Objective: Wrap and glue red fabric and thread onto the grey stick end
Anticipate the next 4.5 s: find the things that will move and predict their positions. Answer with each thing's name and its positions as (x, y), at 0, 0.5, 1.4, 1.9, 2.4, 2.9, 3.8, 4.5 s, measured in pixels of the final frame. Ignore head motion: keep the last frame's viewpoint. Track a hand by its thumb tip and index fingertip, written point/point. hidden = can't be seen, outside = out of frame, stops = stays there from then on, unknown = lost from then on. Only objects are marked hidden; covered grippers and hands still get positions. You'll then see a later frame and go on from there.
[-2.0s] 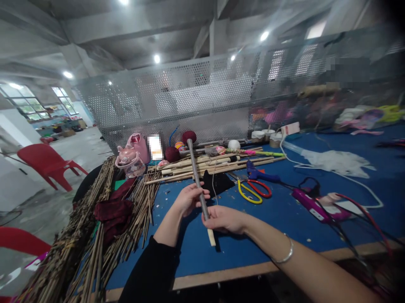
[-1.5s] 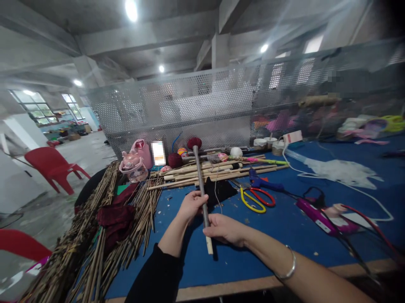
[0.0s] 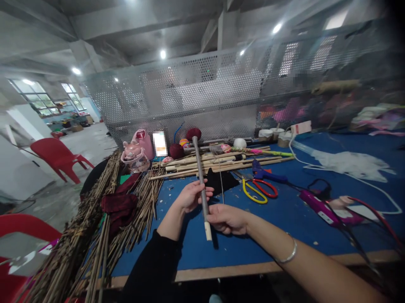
grey stick with dark red ball head: (201, 178) (202, 178) (202, 179) (203, 181) (207, 181) (211, 188) (203, 192) (202, 190)
thin pale thread: (222, 185) (221, 185) (220, 182) (228, 187) (230, 191) (226, 196) (224, 201) (218, 201)
left hand: (206, 185)/(208, 181) (206, 184)/(209, 182) (204, 195)/(210, 202) (208, 215)/(213, 219) (211, 209)/(219, 214) (212, 209)/(216, 209) (211, 192)/(212, 197) (212, 193)/(211, 197)
right hand: (206, 218)/(207, 219) (205, 216)/(204, 219) (204, 218)/(208, 221) (205, 225)/(211, 231) (215, 220)/(220, 232) (213, 234)/(217, 239) (210, 248)/(208, 249) (205, 244)/(211, 247)

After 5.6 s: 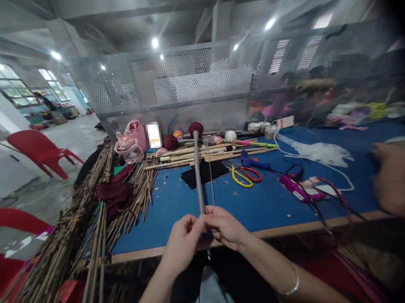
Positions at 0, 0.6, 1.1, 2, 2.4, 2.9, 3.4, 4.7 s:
grey stick with dark red ball head: (198, 175) (204, 176) (200, 175) (199, 177) (196, 176) (199, 177) (203, 177) (206, 176)
thin pale thread: (212, 181) (211, 182) (211, 181) (214, 181) (214, 181) (214, 181) (216, 179) (224, 184)
left hand: (202, 213)/(200, 225) (208, 222)/(209, 236) (206, 223)/(204, 239) (201, 223)/(207, 243) (203, 225)/(208, 243) (203, 226)/(207, 245) (211, 196)/(212, 197) (204, 202)/(212, 206)
right hand: (199, 215)/(203, 218) (198, 215)/(203, 219) (195, 215)/(201, 218) (200, 219)/(198, 220) (199, 218)/(199, 222) (198, 218)/(197, 221) (203, 217)/(212, 222) (230, 203)/(232, 200)

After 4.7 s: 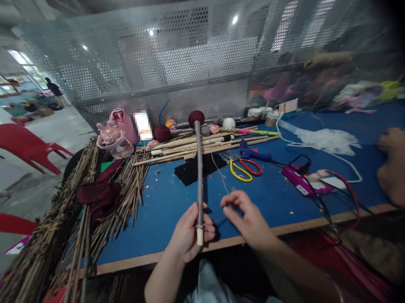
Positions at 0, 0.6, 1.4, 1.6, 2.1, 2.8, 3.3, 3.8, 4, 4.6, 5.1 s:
blue hot glue gun: (252, 154) (250, 148) (245, 224) (243, 224) (241, 223) (240, 224) (240, 225) (276, 168) (258, 152) (262, 158) (262, 158)
thin pale thread: (222, 178) (222, 178) (222, 178) (222, 178) (222, 178) (222, 178) (222, 178) (222, 178) (222, 178) (222, 178) (212, 180)
right hand: (227, 204)/(229, 199) (255, 152)/(256, 145) (255, 235)/(240, 221) (250, 234)/(235, 222) (248, 232)/(233, 219) (247, 231)/(232, 219) (247, 232)/(236, 227) (272, 181)/(265, 171) (261, 157)/(261, 151) (221, 231)/(209, 220) (224, 234)/(217, 239)

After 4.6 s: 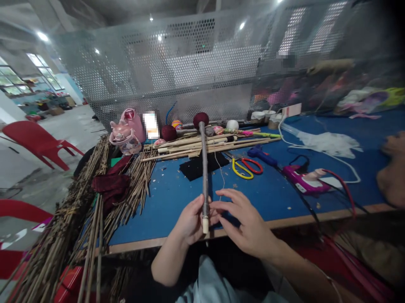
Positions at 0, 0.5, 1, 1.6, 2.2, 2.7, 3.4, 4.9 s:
grey stick with dark red ball head: (205, 168) (207, 168) (208, 169) (205, 169) (200, 170) (192, 172) (195, 174) (202, 179)
left hand: (204, 194)/(210, 200) (208, 193)/(216, 198) (209, 193)/(215, 202) (211, 193)/(218, 192) (215, 196)/(213, 188) (202, 187)/(206, 193) (208, 193)/(207, 188) (211, 189)/(210, 184)
right hand: (222, 217)/(212, 208) (225, 219)/(218, 223) (225, 215)/(222, 223) (218, 217)/(222, 222) (222, 221)/(224, 224) (215, 226)/(219, 228) (218, 223)/(222, 227) (221, 230)/(225, 235)

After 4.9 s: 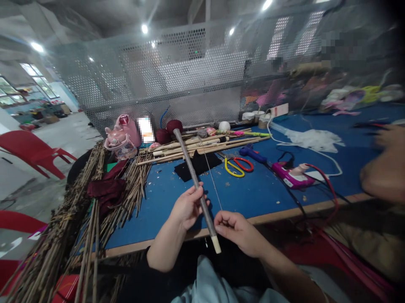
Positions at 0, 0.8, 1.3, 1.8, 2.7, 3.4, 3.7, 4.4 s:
grey stick with dark red ball head: (195, 178) (187, 177) (188, 174) (194, 162) (189, 163) stops
thin pale thread: (213, 182) (214, 181) (213, 180) (209, 173) stops
left hand: (203, 188)/(202, 184) (192, 177)/(193, 184) (194, 181)/(193, 180) (194, 164)/(197, 166) (191, 163)/(193, 165) stops
right hand: (213, 226)/(217, 231) (211, 226)/(216, 231) (209, 224)/(215, 230) (208, 206)/(212, 212) (204, 203)/(206, 209) stops

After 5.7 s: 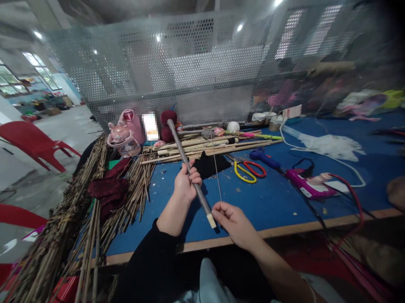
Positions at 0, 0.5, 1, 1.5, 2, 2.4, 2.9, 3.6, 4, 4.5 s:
grey stick with dark red ball head: (187, 165) (201, 177) (201, 171) (202, 173) (200, 175) (202, 175) (204, 174) (203, 179) (199, 178) (199, 177)
thin pale thread: (218, 177) (213, 163) (215, 166) (221, 187) (224, 185) (222, 187) (217, 179) (217, 185) stops
left hand: (186, 163)/(194, 161) (194, 161)/(199, 176) (193, 159)/(203, 171) (218, 190)/(212, 194) (213, 199)/(212, 196) (210, 200)/(210, 192) (213, 199)/(213, 190) (212, 206)/(210, 199) (209, 203)/(208, 198) (209, 203)/(208, 194)
right hand: (212, 211)/(215, 219) (207, 217)/(205, 222) (224, 234)/(213, 233) (217, 231)/(221, 247) (222, 228)/(225, 241) (216, 229)/(217, 239) (220, 227)/(215, 235) (210, 233)/(215, 240) (209, 234)/(211, 240) (207, 237)/(206, 241)

